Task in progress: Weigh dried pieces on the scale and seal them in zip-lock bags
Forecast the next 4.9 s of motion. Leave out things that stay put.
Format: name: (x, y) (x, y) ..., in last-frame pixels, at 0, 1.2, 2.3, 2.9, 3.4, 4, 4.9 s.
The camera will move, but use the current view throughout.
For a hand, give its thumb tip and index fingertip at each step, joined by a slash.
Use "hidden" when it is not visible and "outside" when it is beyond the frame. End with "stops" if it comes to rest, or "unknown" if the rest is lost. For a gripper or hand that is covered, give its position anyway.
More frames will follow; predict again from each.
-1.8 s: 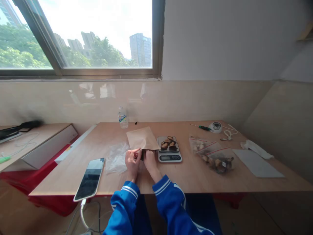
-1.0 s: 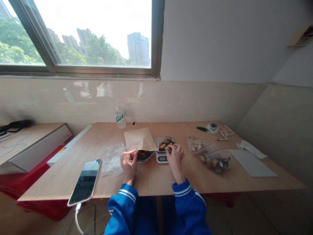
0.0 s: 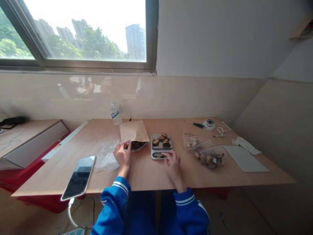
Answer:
clear zip-lock bag: hidden hidden (142, 160) (132, 159) (143, 160) (143, 165) (134, 162)
handful of brown dried pieces: (165, 140) (165, 140) (165, 140) (165, 140) (168, 142) (150, 152) (135, 166)
left hand: (130, 143)/(129, 142) (128, 158)/(127, 155) (134, 162)/(134, 174) (128, 155)/(128, 166) (140, 157)/(141, 168) (138, 160)/(140, 170) (127, 159)/(130, 169)
right hand: (168, 159)/(163, 155) (166, 166)/(161, 167) (151, 160)/(155, 167) (167, 145)/(165, 136) (167, 144)/(168, 139) (147, 159)/(144, 148) (160, 133)/(161, 133)

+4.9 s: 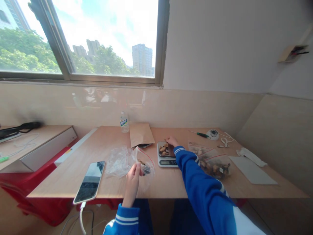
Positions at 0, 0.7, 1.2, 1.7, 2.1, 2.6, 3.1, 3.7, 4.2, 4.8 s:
clear zip-lock bag: (145, 166) (148, 162) (152, 159) (146, 167) (149, 168) (161, 170) (155, 171) (153, 168) (156, 167) (161, 170)
handful of brown dried pieces: (146, 170) (151, 168) (155, 167) (147, 173) (149, 174) (161, 175) (156, 178) (155, 174) (158, 169) (162, 174)
handful of brown dried pieces: (163, 150) (163, 150) (163, 150) (163, 149) (170, 142) (164, 155) (153, 176) (153, 172) (153, 169) (157, 174)
brown dried slice: (166, 140) (169, 137) (148, 157) hidden hidden hidden hidden hidden hidden hidden
left hand: (139, 163)/(141, 173) (145, 162)/(146, 172) (147, 162)/(151, 170) (141, 162)/(144, 170) (143, 163)/(147, 171) (155, 164)/(158, 172) (147, 166)/(150, 172) (145, 164)/(148, 170) (143, 165)/(143, 161) (147, 166)/(147, 162)
right hand: (166, 141)/(167, 141) (168, 138)/(170, 139) (166, 149)/(164, 145) (160, 151)/(160, 147) (167, 143)/(167, 138) (162, 156)/(158, 153) (157, 155)/(156, 147) (163, 165)/(165, 150) (168, 158)/(165, 154) (173, 164)/(171, 164)

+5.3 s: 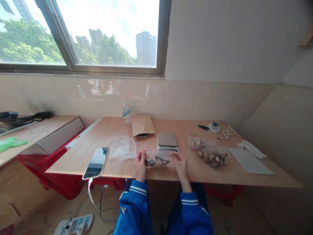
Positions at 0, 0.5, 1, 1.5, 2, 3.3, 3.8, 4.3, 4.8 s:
clear zip-lock bag: (158, 159) (161, 160) (162, 162) (164, 159) (165, 161) (163, 163) (162, 161) (161, 163) (160, 160)
handful of brown dried pieces: (158, 162) (162, 164) (163, 165) (164, 162) (165, 164) (163, 166) (162, 165) (162, 166) (160, 161)
handful of brown dried pieces: (154, 163) (157, 164) (158, 165) (159, 163) (160, 165) (159, 166) (158, 165) (158, 166) (156, 161)
left hand: (145, 152)/(146, 152) (147, 149)/(147, 150) (148, 153)/(149, 153) (149, 151)/(150, 153) (152, 154)/(151, 155) (152, 156)/(152, 157) (153, 154)/(153, 153) (154, 156)/(154, 156) (156, 155)/(155, 154)
right hand: (171, 153)/(170, 153) (174, 151)/(172, 152) (176, 156)/(174, 154) (180, 153)/(176, 152) (180, 153)/(179, 153) (174, 156)/(173, 155) (172, 154)/(170, 154) (169, 157)/(168, 156) (168, 155)/(170, 144)

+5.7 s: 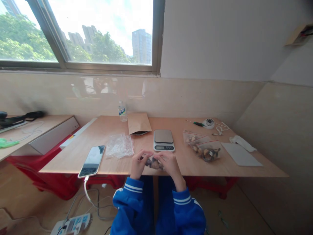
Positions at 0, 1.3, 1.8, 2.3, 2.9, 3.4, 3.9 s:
clear zip-lock bag: (155, 162) (159, 160) (156, 160) (163, 162) (203, 153) (201, 148) (200, 149)
handful of brown dried pieces: (156, 164) (160, 163) (157, 163) (164, 166) (200, 157) (198, 151) (199, 151)
handful of brown dried pieces: (153, 164) (156, 163) (152, 163) (158, 166) (196, 156) (193, 150) (194, 150)
left hand: (151, 154)/(153, 156) (155, 151)/(155, 151) (147, 150)/(148, 150) (150, 151)/(155, 153) (143, 148)/(148, 151) (125, 138)/(126, 129) (130, 134)/(128, 128)
right hand: (156, 155)/(154, 158) (165, 153)/(161, 154) (163, 153)/(161, 156) (177, 153)/(172, 155) (208, 150)/(216, 145) (198, 154)/(201, 146) (195, 159)/(197, 150)

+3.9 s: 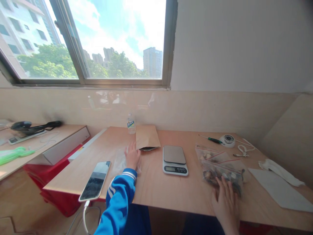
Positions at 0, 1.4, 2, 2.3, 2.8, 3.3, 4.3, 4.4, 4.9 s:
brown kraft paper pouch: (148, 137) (145, 143) (146, 143) (146, 142) (147, 142) (147, 144) stops
few tan dried pieces: hidden hidden (156, 164) (170, 152) stops
dark brown dried piece: hidden hidden hidden hidden hidden hidden (153, 167) (168, 161) (174, 155)
left hand: (137, 149)/(136, 142) (140, 150)/(140, 153) (139, 149)/(140, 148) (139, 150)/(140, 148) (140, 149)/(141, 149) (142, 152)/(142, 154) stops
right hand: (215, 189)/(217, 176) (144, 153)/(143, 153) (156, 165)/(156, 159) (170, 152)/(170, 147) (173, 156)/(172, 153) (144, 160)/(141, 154) (154, 169)/(151, 164) (166, 167)/(166, 161) (167, 167)/(162, 164)

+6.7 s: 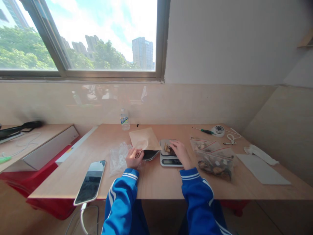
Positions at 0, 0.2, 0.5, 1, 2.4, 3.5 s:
few brown dried slices: (172, 146) (175, 148) (176, 148) stops
right hand: (171, 144)/(169, 142) (175, 148)/(174, 143) (175, 149)/(178, 142) (158, 170)/(153, 162) (144, 156)/(143, 152) (153, 164)/(147, 161)

